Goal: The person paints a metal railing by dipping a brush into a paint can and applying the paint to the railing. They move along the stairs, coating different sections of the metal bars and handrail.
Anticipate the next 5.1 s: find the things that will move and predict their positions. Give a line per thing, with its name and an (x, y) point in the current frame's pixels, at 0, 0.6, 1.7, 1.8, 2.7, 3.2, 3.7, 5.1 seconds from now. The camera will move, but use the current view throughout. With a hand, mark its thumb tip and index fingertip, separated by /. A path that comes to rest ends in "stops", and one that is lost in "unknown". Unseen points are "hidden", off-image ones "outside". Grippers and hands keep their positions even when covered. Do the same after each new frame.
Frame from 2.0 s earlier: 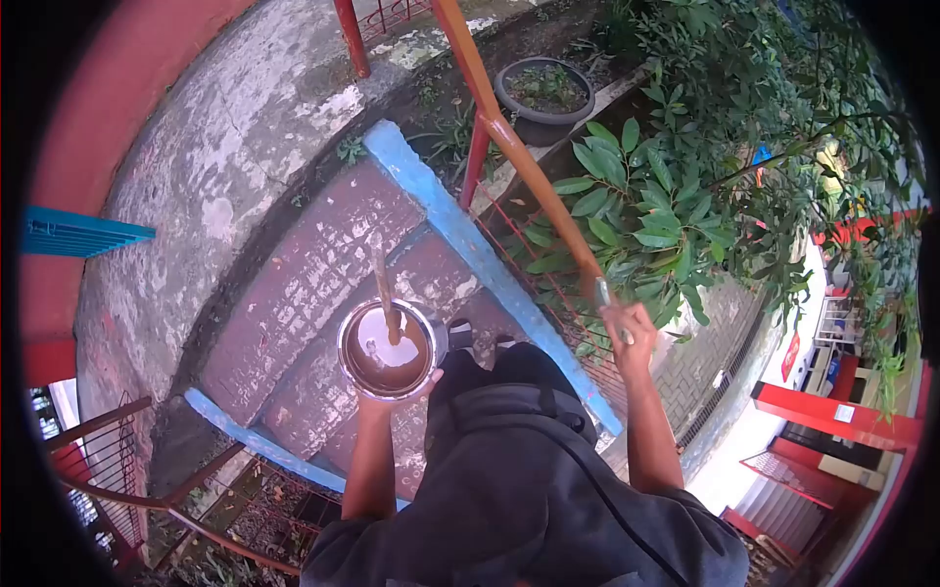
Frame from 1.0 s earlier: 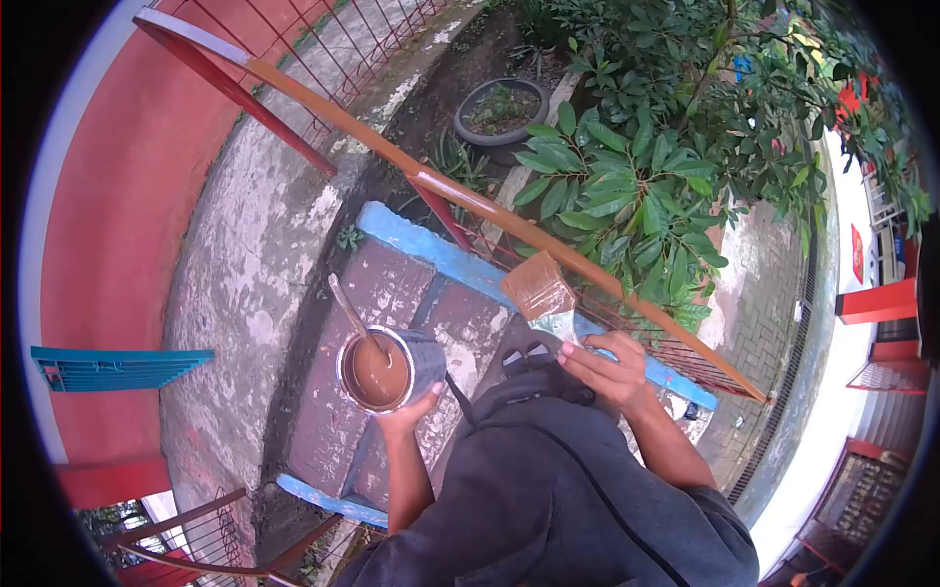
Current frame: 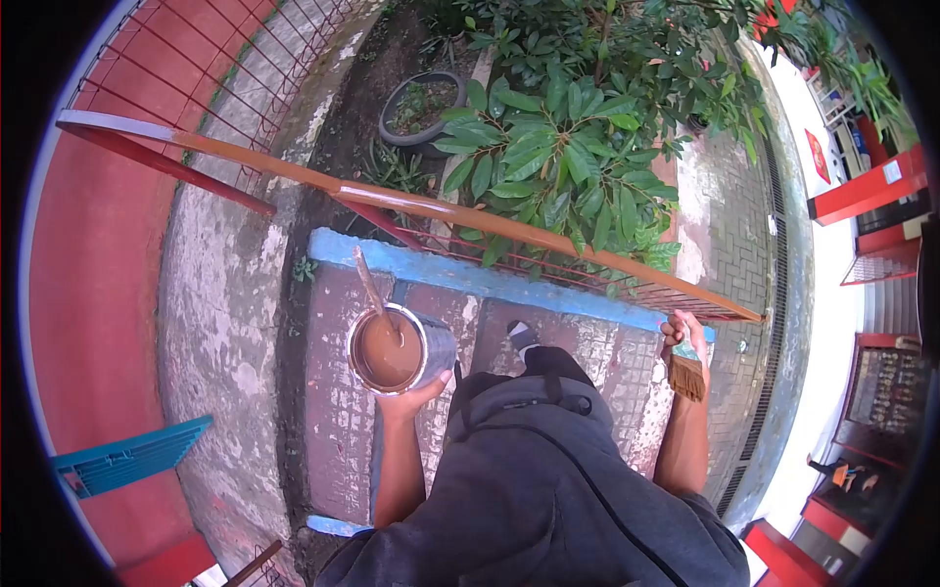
open paint can with stir stick: (399, 349) (357, 408) (392, 450) (406, 459) (413, 489) (377, 447) (367, 401) (352, 382)
paintbrush with pale green handle: (684, 361) (613, 430) (680, 485) (658, 495) (519, 434) (456, 406) (399, 279) (356, 232)
left hand: (441, 375)/(399, 336) (388, 440)/(363, 397) (422, 484)/(398, 436) (432, 491)/(409, 445) (441, 519)/(401, 466) (398, 469)/(361, 424) (352, 385)/(353, 372) (352, 372)/(341, 362)
right hand: (678, 314)/(684, 327) (618, 435)/(620, 430) (654, 499)/(650, 489) (639, 501)/(634, 493) (533, 429)/(532, 442) (485, 445)/(479, 449) (401, 309)/(412, 323) (361, 253)/(370, 253)

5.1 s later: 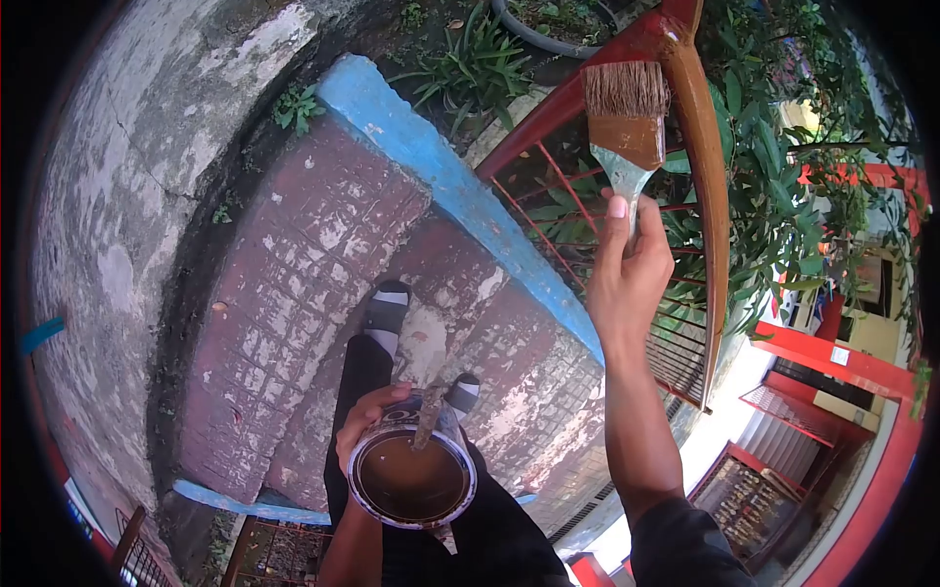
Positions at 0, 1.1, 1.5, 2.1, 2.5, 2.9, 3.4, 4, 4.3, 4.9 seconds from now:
open paint can with stir stick: (413, 467) (432, 457) (414, 456) (406, 459) (421, 456) (429, 454) (450, 457) (484, 456) (490, 461) (494, 463)
paintbrush with pale green handle: (629, 144) (630, 174) (668, 205) (660, 242) (680, 204) (645, 219) (687, 249) (694, 250) (685, 295) (702, 285)
left hand: (402, 433)/(378, 402) (435, 434)/(401, 399) (400, 422)/(381, 393) (370, 414)/(364, 393) (398, 423)/(390, 401) (408, 426)/(397, 400) (417, 421)/(417, 400) (471, 430)/(468, 407) (472, 437)/(468, 414) (511, 462)/(471, 406)
right hand: (620, 198)/(607, 202) (631, 213)/(600, 243) (657, 238)/(626, 256) (661, 268)/(628, 283) (681, 238)/(652, 256) (644, 258)/(615, 285) (680, 278)/(651, 289) (693, 273)/(666, 294) (677, 317)/(654, 329) (695, 310)/(670, 321)

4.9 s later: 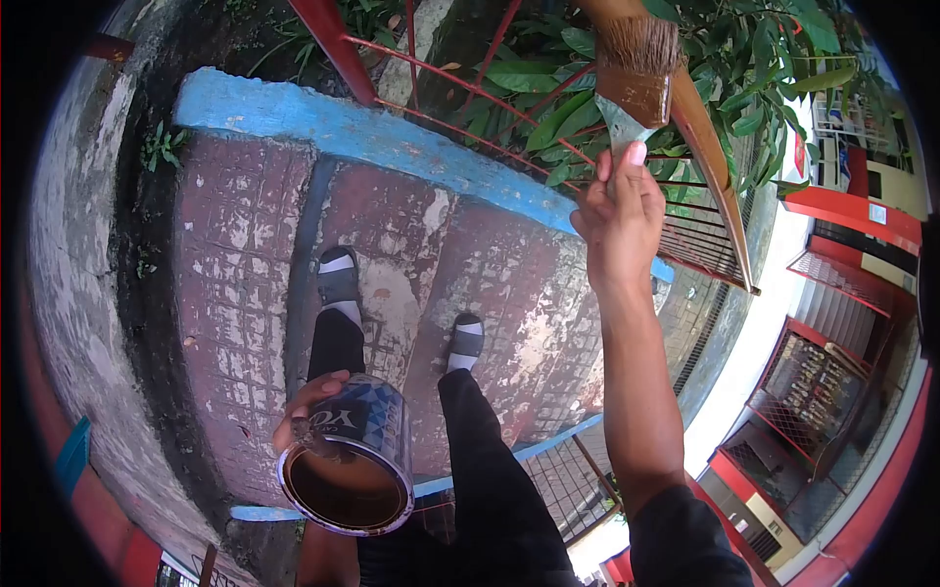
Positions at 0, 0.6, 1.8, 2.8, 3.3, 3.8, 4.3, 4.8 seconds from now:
open paint can with stir stick: (350, 458) (368, 457) (400, 460) (498, 460) (578, 477) (674, 451) (697, 348) (740, 292)
paintbrush with pale green handle: (634, 94) (645, 100) (693, 178) (711, 216) (680, 302) (721, 215) (690, 237) (706, 239)
left hand: (381, 453)/(305, 386) (429, 469)/(333, 393) (440, 471)/(357, 396) (529, 474)/(482, 405) (593, 494)/(570, 428) (664, 455)/(687, 401) (688, 353)/(695, 296) (727, 305)/(742, 249)
right hand: (640, 142)/(602, 175) (650, 146)/(612, 188) (692, 214)/(668, 233) (707, 240)/(687, 256) (677, 327)/(658, 344) (724, 247)/(698, 261) (701, 262)/(685, 277) (714, 255)/(701, 271)

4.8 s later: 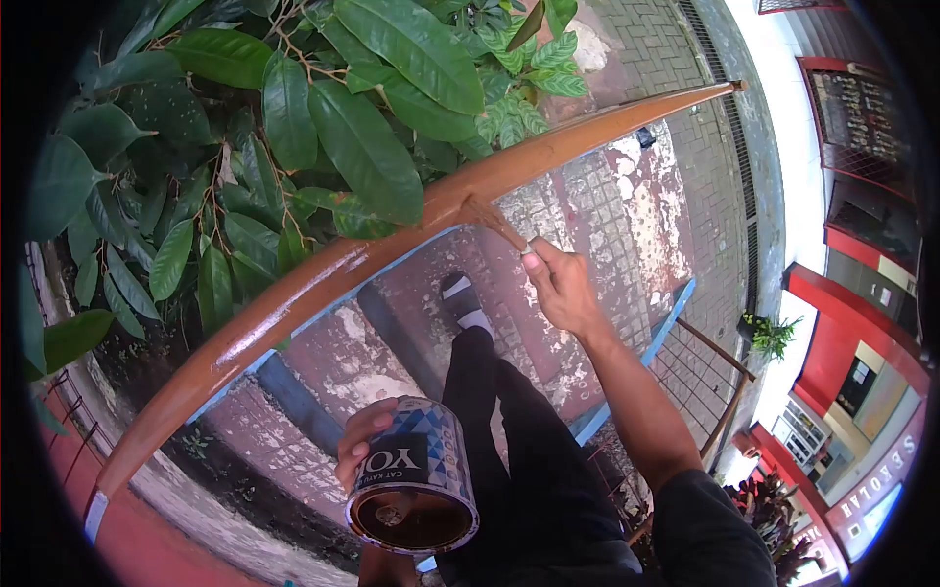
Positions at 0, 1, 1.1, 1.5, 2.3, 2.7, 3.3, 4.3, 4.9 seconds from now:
open paint can with stir stick: (413, 475) (541, 450) (554, 447) (570, 455) (562, 456) (565, 453) (566, 453) (572, 450) (568, 444)
paintbrush with pale green handle: (504, 229) (570, 209) (531, 231) (541, 206) (518, 222) (538, 243) (529, 238) (584, 194) (580, 190)
left hand: (438, 465)/(363, 443) (548, 454)/(508, 440) (560, 451)/(522, 439) (584, 446)/(543, 444) (574, 440)/(535, 442) (575, 438)/(541, 441) (572, 440)/(540, 440) (577, 439)/(548, 438) (583, 430)/(541, 431)
right hand: (524, 252)/(535, 270) (582, 239)/(574, 260) (559, 264)/(558, 272) (560, 223)/(558, 252) (539, 235)/(538, 258) (563, 272)/(559, 279) (542, 267)/(539, 273) (600, 207)/(591, 231) (598, 204)/(591, 227)

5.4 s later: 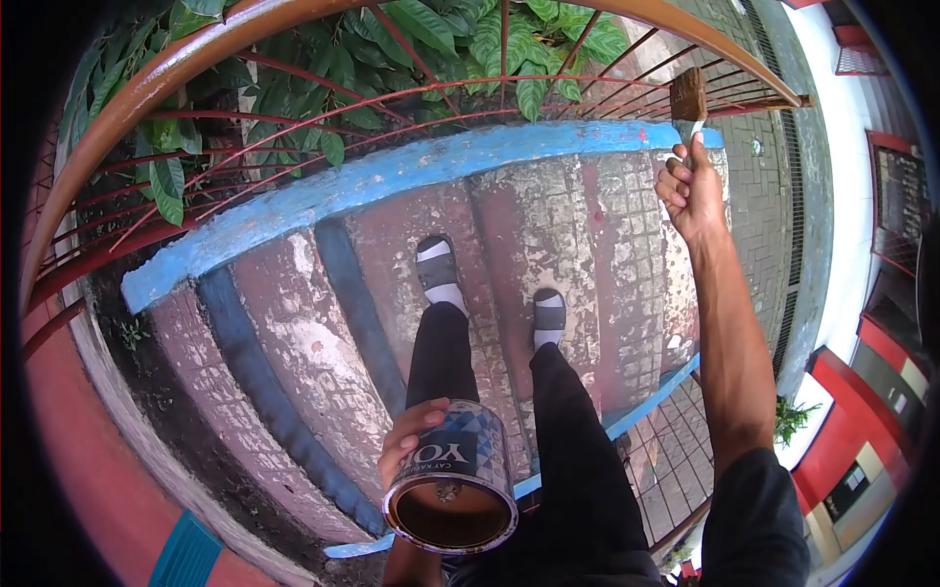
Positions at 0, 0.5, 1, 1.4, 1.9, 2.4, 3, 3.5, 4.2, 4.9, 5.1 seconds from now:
open paint can with stir stick: (449, 478) (469, 465) (447, 443) (450, 439) (470, 442) (470, 444) (484, 463) outside hidden hidden hidden
paintbrush with pale green handle: (687, 112) (661, 119) (657, 96) (569, 66) (590, 53) (606, 77) (669, 61) (690, 374) (737, 381) (689, 57) (724, 75)
left hand: (486, 461)/(414, 436) (528, 479)/(428, 419) (509, 466)/(408, 399) (512, 465)/(418, 396) (535, 461)/(441, 390) (507, 441)/(438, 398) (497, 448)/(450, 417) (589, 582)/(520, 576) unknown
right hand: (700, 133)/(685, 152) (653, 145)/(639, 158) (637, 119)/(634, 133) (553, 82)/(567, 95) (594, 75)/(597, 99) (611, 114)/(621, 132) (672, 83)/(667, 100) (687, 391)/(692, 392) (725, 411)/(734, 401) (704, 85)/(703, 103) (723, 93)/(718, 113)

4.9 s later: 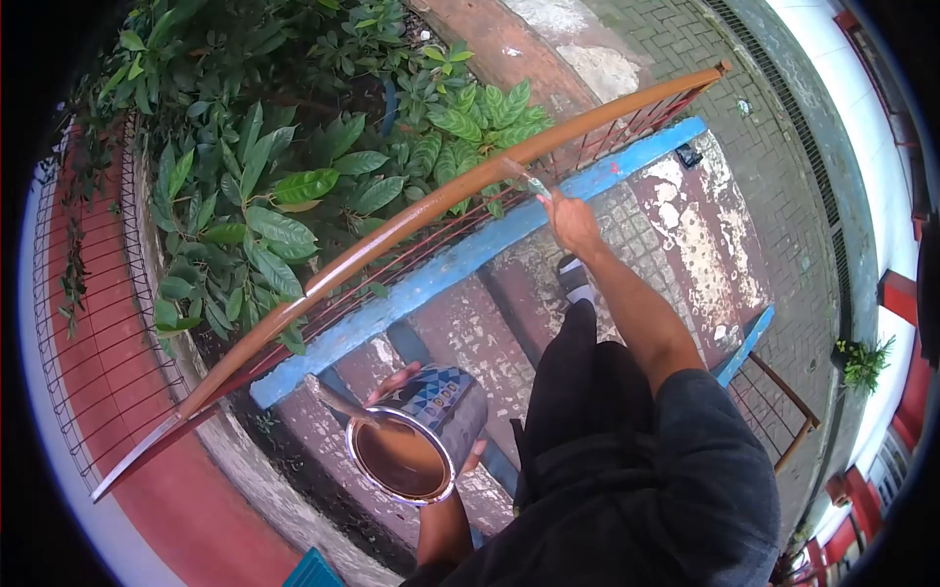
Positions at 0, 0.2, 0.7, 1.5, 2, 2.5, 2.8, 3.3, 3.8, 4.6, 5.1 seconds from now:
open paint can with stir stick: (417, 434) (421, 398) (466, 356) (597, 409) (599, 388) (608, 378) (617, 369) (626, 344) (625, 336) (638, 313) (640, 311)
paintbrush with pale green handle: (529, 179) (572, 160) (510, 202) (609, 144) (588, 146) (588, 183) (581, 172) (605, 154) (597, 175) (637, 153) (639, 137)
left hand: (486, 445)/(371, 388) (500, 410)/(377, 348) (534, 359)/(419, 307) (638, 392)/(563, 388) (638, 377)/(570, 370) (647, 362)/(578, 368) (654, 354)/(585, 357) (663, 335)/(601, 332) (660, 330)/(596, 327) (671, 313)/(614, 295) (675, 312)/(621, 291)
right hand: (541, 198)/(556, 201) (569, 182)/(580, 192) (528, 218)/(541, 215) (613, 161)/(621, 170) (596, 162)/(608, 169) (603, 195)/(614, 188) (586, 182)/(594, 172) (612, 163)/(621, 159) (611, 179)/(618, 184) (646, 165)/(655, 161) (644, 148)/(654, 140)

